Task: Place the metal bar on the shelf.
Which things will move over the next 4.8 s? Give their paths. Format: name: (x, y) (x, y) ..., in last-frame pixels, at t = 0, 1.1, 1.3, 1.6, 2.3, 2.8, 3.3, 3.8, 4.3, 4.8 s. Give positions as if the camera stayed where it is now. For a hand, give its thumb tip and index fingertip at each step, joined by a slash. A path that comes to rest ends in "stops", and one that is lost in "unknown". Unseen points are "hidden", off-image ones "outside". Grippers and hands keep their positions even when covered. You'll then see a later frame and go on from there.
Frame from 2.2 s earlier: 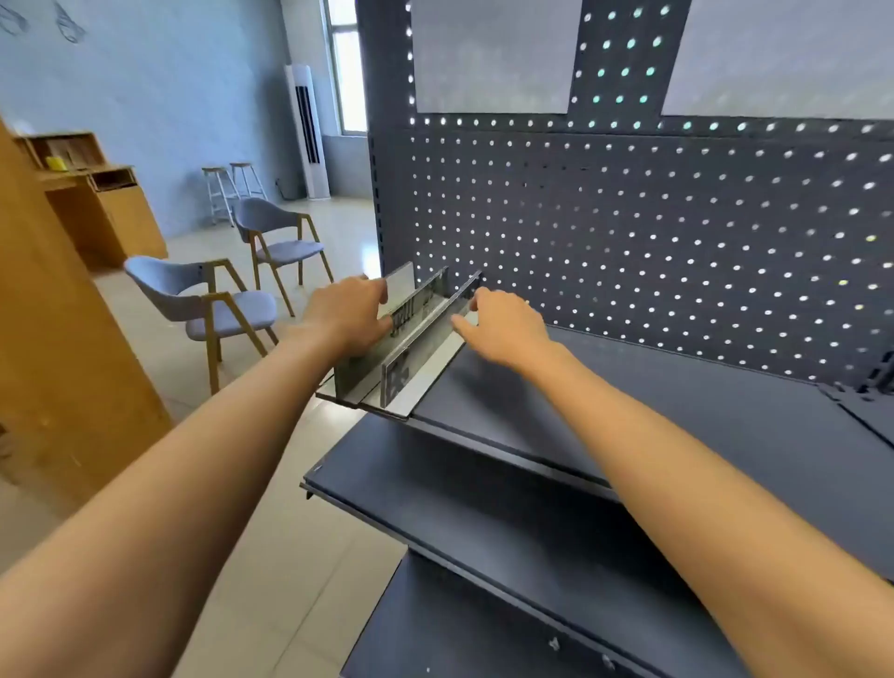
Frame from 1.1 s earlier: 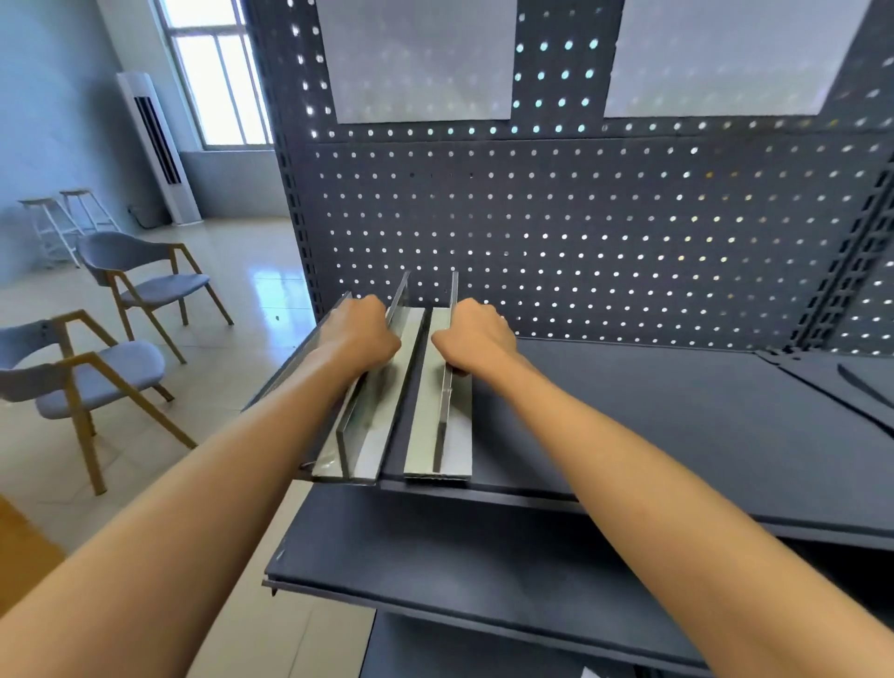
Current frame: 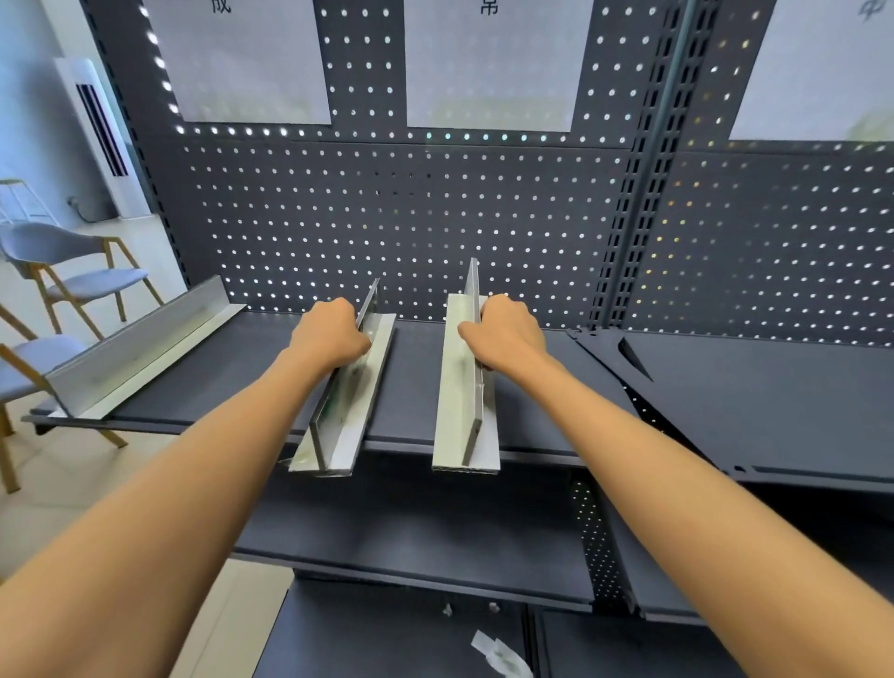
T-shaped metal bar with black markings: (468, 380) (491, 385) (522, 385) (612, 399) (676, 414) (652, 394) (650, 389) (640, 376) stops
left hand: (347, 341)/(339, 338) (355, 331)/(347, 331) (368, 312)/(355, 313) (442, 314)/(428, 313) (529, 332)/(518, 332) (514, 323)/(505, 321) (504, 323)/(496, 323) (461, 328)/(448, 326) (283, 321)/(266, 319) (143, 307)/(128, 300)
right hand: (475, 328)/(490, 325) (498, 337)/(512, 340) (528, 335)/(547, 338) (614, 342)/(643, 345) (683, 365)/(711, 364) (658, 350)/(679, 348) (656, 341)/(680, 345) (653, 325)/(652, 324) (494, 307)/(495, 306) (312, 288)/(324, 287)

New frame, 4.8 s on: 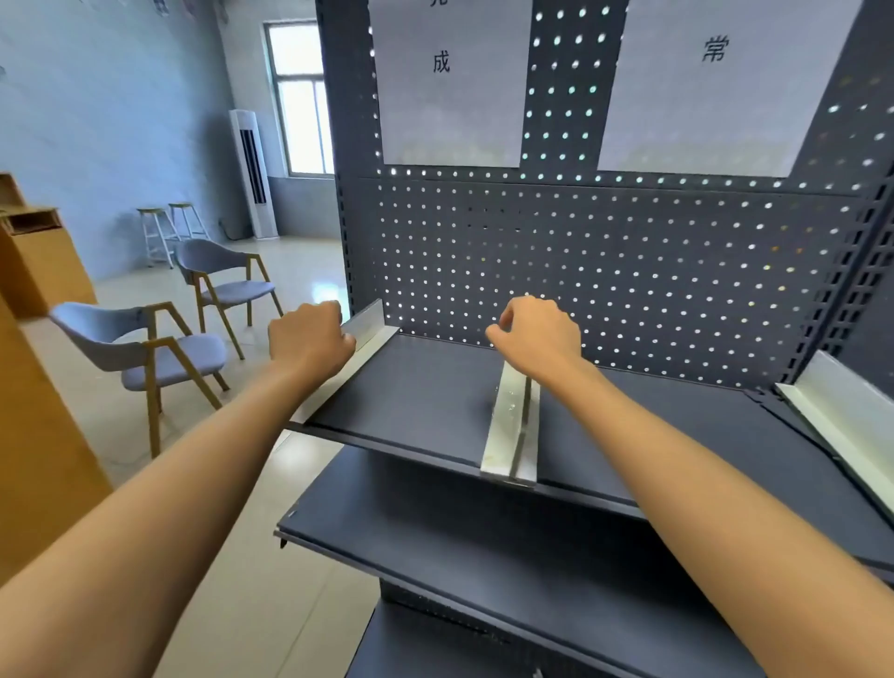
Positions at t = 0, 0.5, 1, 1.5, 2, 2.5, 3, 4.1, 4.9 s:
T-shaped metal bar with pale face: (355, 350) (342, 349) (348, 345) (467, 319) (845, 385) outside outside outside outside
left hand: (345, 326)/(332, 318) (330, 348)/(323, 328) (328, 344)/(328, 334) (417, 308)/(416, 296) (667, 352)/(651, 333) outside/(883, 340) outside outside outside
right hand: (502, 323)/(508, 322) (489, 329)/(495, 334) (510, 334)/(518, 336) (664, 342)/(668, 345) outside outside outside outside outside

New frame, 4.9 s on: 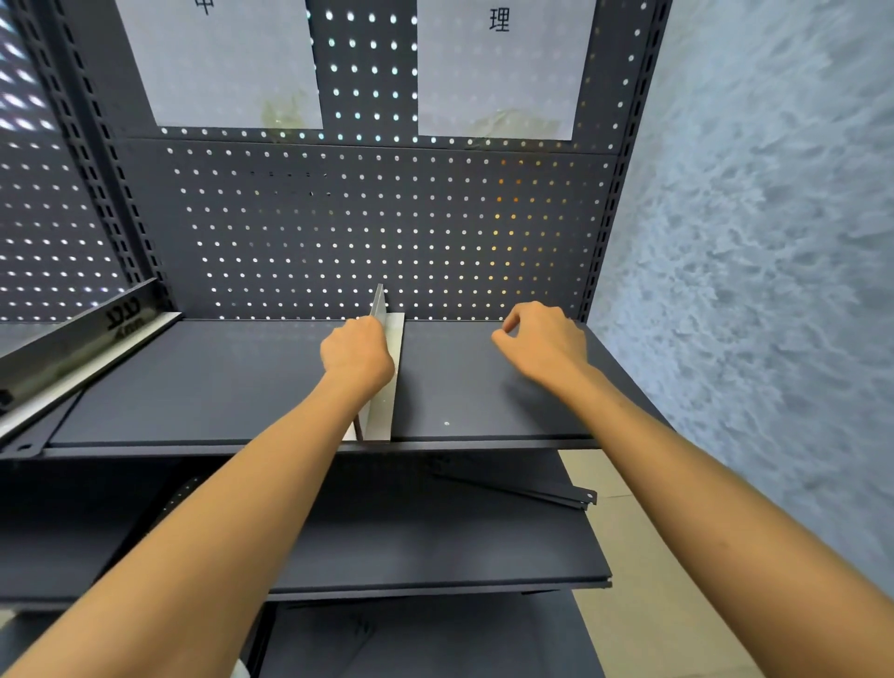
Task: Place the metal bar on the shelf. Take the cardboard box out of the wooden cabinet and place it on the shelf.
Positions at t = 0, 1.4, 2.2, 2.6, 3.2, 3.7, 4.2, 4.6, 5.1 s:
left hand: (359, 355)/(364, 347) outside unknown
right hand: (508, 329)/(512, 334) outside outside unknown

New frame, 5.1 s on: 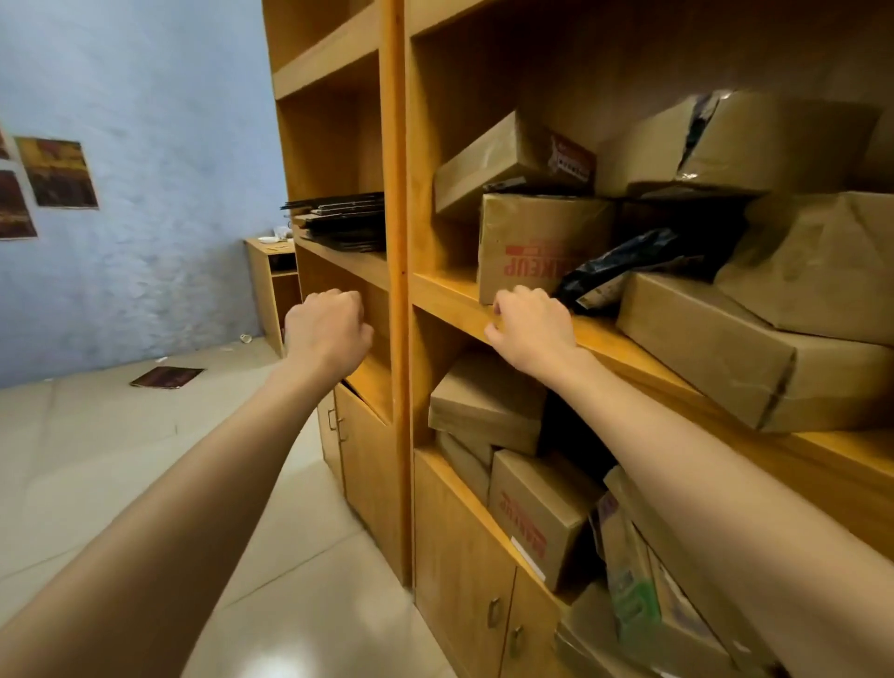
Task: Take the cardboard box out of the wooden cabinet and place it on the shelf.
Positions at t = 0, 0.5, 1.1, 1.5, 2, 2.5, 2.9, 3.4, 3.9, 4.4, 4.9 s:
cardboard box with shipping label and red-bordered sticker: (733, 145) (733, 145) (733, 145) (733, 145) (698, 153) (699, 139) (649, 152) (623, 182) outside outside outside
left hand: (363, 310)/(354, 311) (436, 243)/(433, 244) (534, 231)/(534, 225) (585, 210)/(591, 176) (639, 203)/(657, 103) (639, 181)/(657, 95) (590, 186)/(599, 103) (565, 223)/(560, 120) (618, 243)/(625, 142) (642, 253)/(723, 273) (644, 182)/(853, 322)
right hand: (482, 312)/(492, 301) (510, 252)/(521, 247) (626, 272)/(650, 266) (673, 220)/(714, 176) (693, 191)/(698, 91) (692, 175)/(700, 86) (632, 197)/(618, 100) (589, 242)/(568, 126) (660, 284)/outside (705, 321)/outside (612, 250)/(808, 324)

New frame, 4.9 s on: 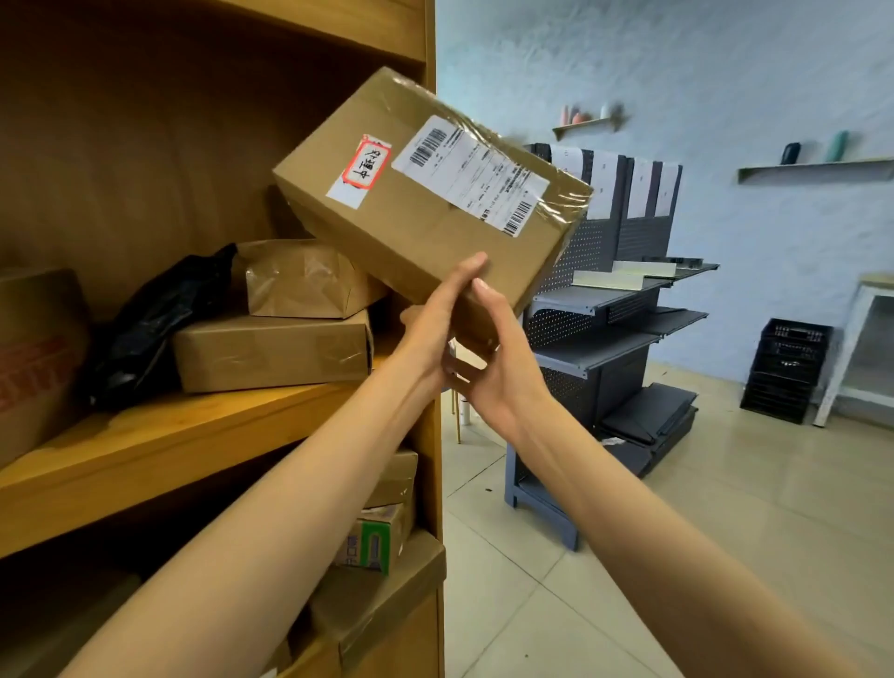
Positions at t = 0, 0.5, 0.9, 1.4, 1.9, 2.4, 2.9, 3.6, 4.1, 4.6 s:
cardboard box with shipping label and red-bordered sticker: (433, 203) (463, 246) (468, 261) (618, 262) (782, 275) (835, 280) (841, 250) (812, 229) (799, 232) (801, 230)
left hand: (490, 252)/(465, 290) (351, 258)/(357, 264) (423, 291)/(416, 292) (509, 284)/(475, 309) (724, 331)/(665, 312) (776, 323)/(734, 306) (802, 282)/(772, 273) (788, 252)/(765, 242) (778, 247)/(764, 239) (783, 244)/(771, 237)
right hand: (461, 288)/(460, 297) (565, 283)/(553, 303) (521, 287)/(517, 306) (642, 320)/(644, 314) (823, 349)/(822, 325) (879, 331)/(880, 313) (863, 287)/(874, 278) (824, 256)/(831, 249) (811, 254)/(816, 249) (810, 249)/(815, 245)

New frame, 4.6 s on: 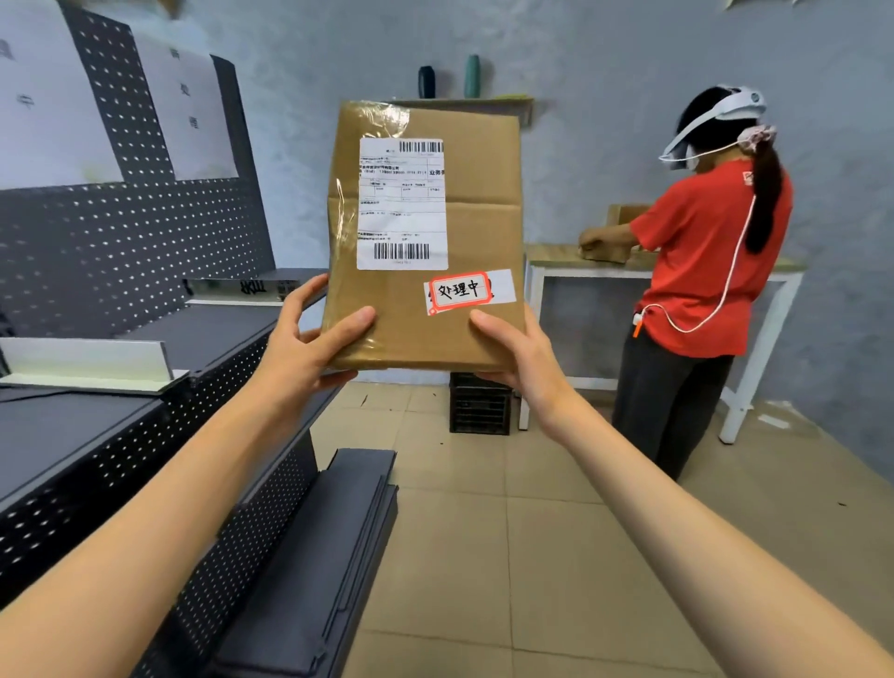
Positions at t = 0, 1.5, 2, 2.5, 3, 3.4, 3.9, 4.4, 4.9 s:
cardboard box with shipping label and red-bordered sticker: (426, 238) (240, 241) (221, 290) (208, 292) (227, 276) (227, 276) hidden hidden hidden
left hand: (371, 317)/(338, 269) (227, 269)/(187, 274) (218, 288)/(183, 311) (197, 293)/(170, 312) (202, 285)/(163, 277) (162, 303)/(132, 312) outside unknown
right hand: (471, 317)/(480, 286) (268, 253)/(254, 250) (229, 284)/(215, 293) (216, 285)/(206, 298) (222, 266)/(208, 251) (189, 286)/(177, 283) outside unknown

